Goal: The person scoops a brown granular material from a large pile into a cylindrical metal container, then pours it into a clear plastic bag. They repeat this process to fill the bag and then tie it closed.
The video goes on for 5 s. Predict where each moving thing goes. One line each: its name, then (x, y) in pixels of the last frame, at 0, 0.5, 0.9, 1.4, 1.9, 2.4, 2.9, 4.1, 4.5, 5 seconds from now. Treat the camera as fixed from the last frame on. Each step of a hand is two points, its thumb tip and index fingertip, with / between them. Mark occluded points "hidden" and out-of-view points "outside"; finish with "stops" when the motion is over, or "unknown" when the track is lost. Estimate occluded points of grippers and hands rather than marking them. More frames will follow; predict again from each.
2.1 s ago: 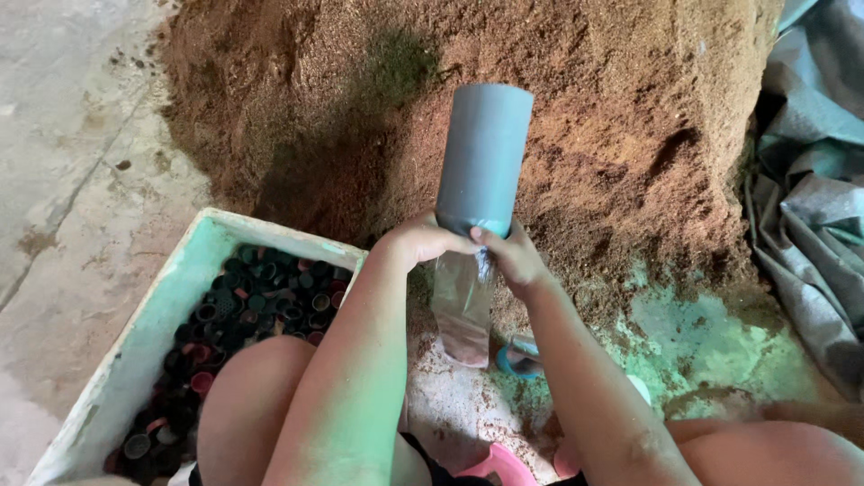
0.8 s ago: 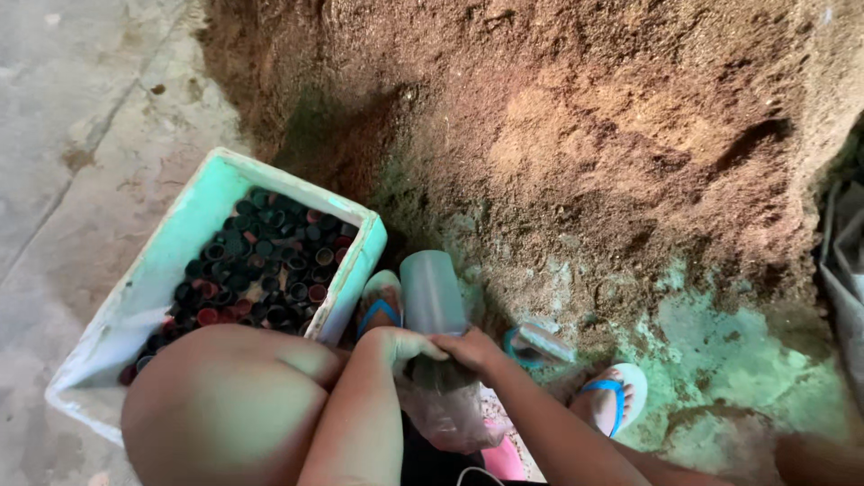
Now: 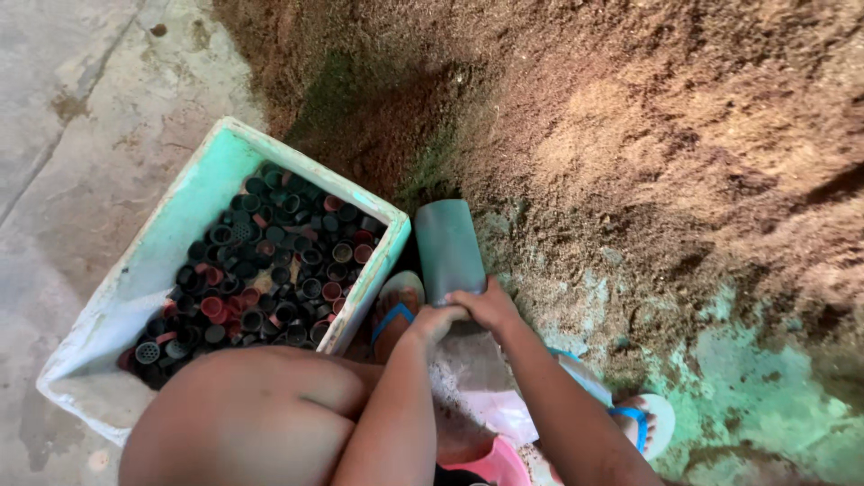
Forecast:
grey cylindrical tube: (450, 252) (458, 219) (467, 168) (495, 161) (572, 173) (653, 191) (647, 200) (468, 259) (464, 219) (463, 223)
clear plastic bag: (481, 378) (481, 353) (472, 303) (484, 303) (530, 306) (554, 350) (553, 376) (472, 355) (481, 323) (478, 326)
left hand: (492, 318)/(462, 314) (484, 280)/(451, 268) (486, 239)/(454, 222) (506, 237)/(468, 204) (581, 269)/(521, 195) (634, 339)/(616, 220) (624, 356)/(604, 241) (485, 298)/(447, 310) (488, 253)/(450, 277) (494, 261)/(460, 272)
right hand: (442, 297)/(476, 279) (447, 258)/(480, 235) (451, 210)/(480, 189) (476, 210)/(509, 177) (537, 243)/(603, 179) (573, 287)/(671, 192) (571, 303)/(680, 196) (466, 278)/(489, 286) (461, 231)/(482, 240) (461, 239)/(478, 245)

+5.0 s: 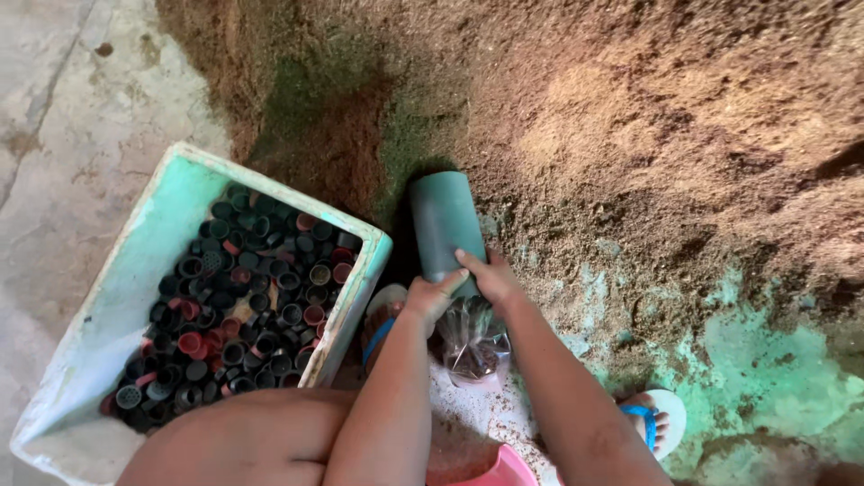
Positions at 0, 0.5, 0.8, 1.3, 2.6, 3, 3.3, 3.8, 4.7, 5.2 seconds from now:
grey cylindrical tube: (447, 229) (454, 192) (462, 155) (511, 147) (592, 224) (514, 234) (478, 252) (490, 242) (479, 203) (490, 155)
clear plastic bag: (471, 337) (473, 321) (475, 298) (485, 299) (528, 391) (490, 370) (479, 357) (485, 339) (483, 319) (484, 299)
left hand: (482, 269)/(450, 279) (478, 240)/(452, 241) (488, 212)/(454, 210) (537, 231)/(465, 170) (610, 376)/(512, 237) (530, 313)/(480, 263) (496, 292)/(445, 304) (510, 271)/(472, 293) (501, 243)/(474, 245) (509, 207)/(476, 184)
right hand: (444, 250)/(465, 251) (463, 216)/(481, 207) (474, 187)/(490, 175) (569, 172)/(539, 166) (723, 268)/(615, 222) (494, 341)/(538, 251) (471, 310)/(501, 292) (496, 278)/(519, 279) (479, 247)/(497, 225) (484, 226)/(513, 169)

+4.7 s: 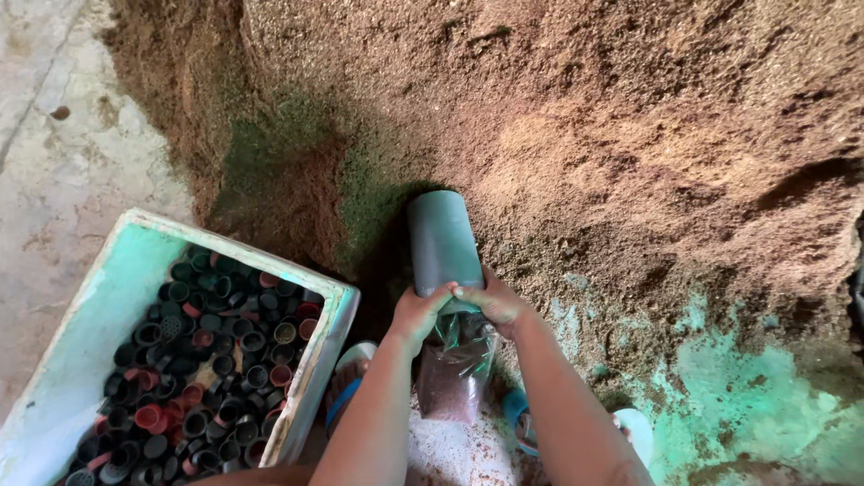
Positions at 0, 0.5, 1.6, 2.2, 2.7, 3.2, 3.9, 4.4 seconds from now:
grey cylindrical tube: (444, 247) (448, 204) (508, 165) (512, 267) (461, 304) (457, 251) (465, 247) (486, 194)
clear plastic bag: (455, 364) (452, 347) (475, 319) (469, 445) (446, 434) (449, 395) (455, 386) (471, 338)
left hand: (467, 287)/(443, 288) (468, 255)/(438, 231) (535, 285)/(451, 163) (525, 391)/(478, 274) (482, 371)/(433, 353) (477, 295)/(444, 307) (480, 300)/(462, 294) (503, 257)/(475, 236)
right hand: (446, 292)/(465, 266) (446, 275)/(474, 214) (577, 193)/(532, 186) (504, 363)/(532, 246) (448, 330)/(479, 330) (454, 271)/(472, 280) (446, 277)/(467, 272) (469, 234)/(499, 220)

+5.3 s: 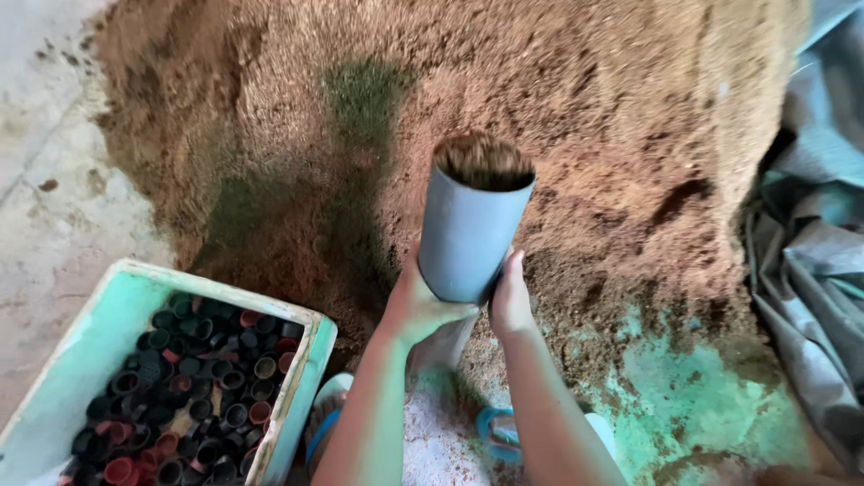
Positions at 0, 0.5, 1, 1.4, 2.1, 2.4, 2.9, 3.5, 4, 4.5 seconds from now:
grey cylindrical tube: (471, 227) (480, 259) (474, 268) (471, 277) (470, 252) (454, 257) (431, 284) (454, 245) (468, 239) (497, 245)
clear plastic bag: (440, 343) (438, 386) (439, 386) (439, 379) (440, 362) (431, 403) (422, 414) (433, 363) (435, 362) (430, 376)
left hand: (487, 305)/(426, 238) (484, 372)/(434, 284) (472, 372)/(429, 290) (470, 367)/(430, 291) (462, 338)/(435, 278) (447, 305)/(411, 291) (429, 312)/(407, 322) (447, 270)/(429, 274) (482, 309)/(427, 248) (475, 369)/(439, 254)
right hand: (520, 246)/(497, 229) (541, 289)/(498, 254) (544, 297)/(503, 267) (529, 309)/(487, 285) (448, 335)/(476, 289) (450, 305)/(456, 306) (423, 308)/(449, 319) (435, 266)/(453, 265) (508, 254)/(489, 243) (565, 286)/(516, 246)

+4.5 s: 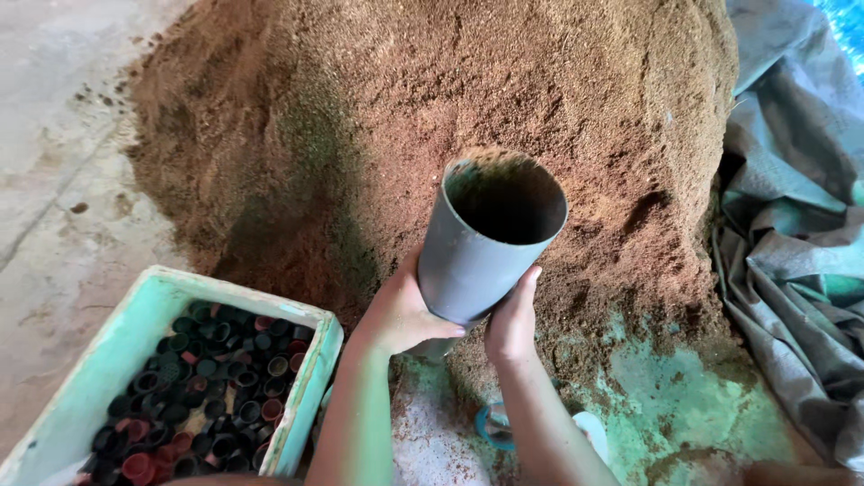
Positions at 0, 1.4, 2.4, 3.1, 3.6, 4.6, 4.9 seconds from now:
grey cylindrical tube: (486, 238) (485, 281) (537, 303) (511, 296) stops
clear plastic bag: (432, 347) (451, 353) (454, 314) (453, 313) (446, 321) (441, 331) (442, 332)
left hand: (470, 331)/(438, 243) (480, 354)/(440, 286) (434, 299)/(423, 280) (448, 289)/(431, 283) (418, 297)/(422, 296) (436, 314)/(410, 295) (434, 298)/(414, 288)
right hand: (543, 266)/(502, 241) (461, 304)/(557, 237) (515, 309)/(562, 287) (536, 314)/(544, 298) (470, 319)/(475, 330) (474, 313)/(490, 329) (458, 340)/(469, 367)

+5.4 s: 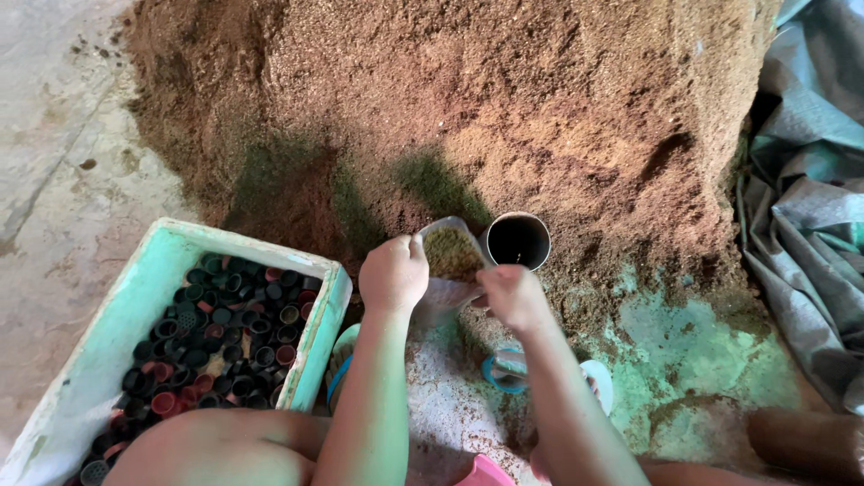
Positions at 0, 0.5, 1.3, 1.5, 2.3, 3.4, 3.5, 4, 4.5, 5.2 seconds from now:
clear plastic bag: (447, 267) (433, 266) (448, 271) (452, 269) (449, 274) (439, 280) (437, 277) (440, 266) (437, 303) (443, 312)
left hand: (414, 236)/(416, 252) (419, 259)/(404, 246) (417, 252)/(423, 263) (417, 252)/(426, 271) (422, 250)/(426, 255) (415, 236)/(413, 247) (384, 237)/(403, 242) (412, 232)/(432, 229) (442, 230)/(434, 233) (440, 237)/(421, 245)
right hand: (479, 276)/(474, 288) (455, 276)/(473, 309) (466, 282)/(470, 302) (481, 274)/(480, 287) (452, 284)/(471, 314) (432, 327)/(468, 266) (436, 326)/(474, 262) (427, 284)/(460, 234) (441, 234)/(449, 254) (440, 236)/(445, 253)

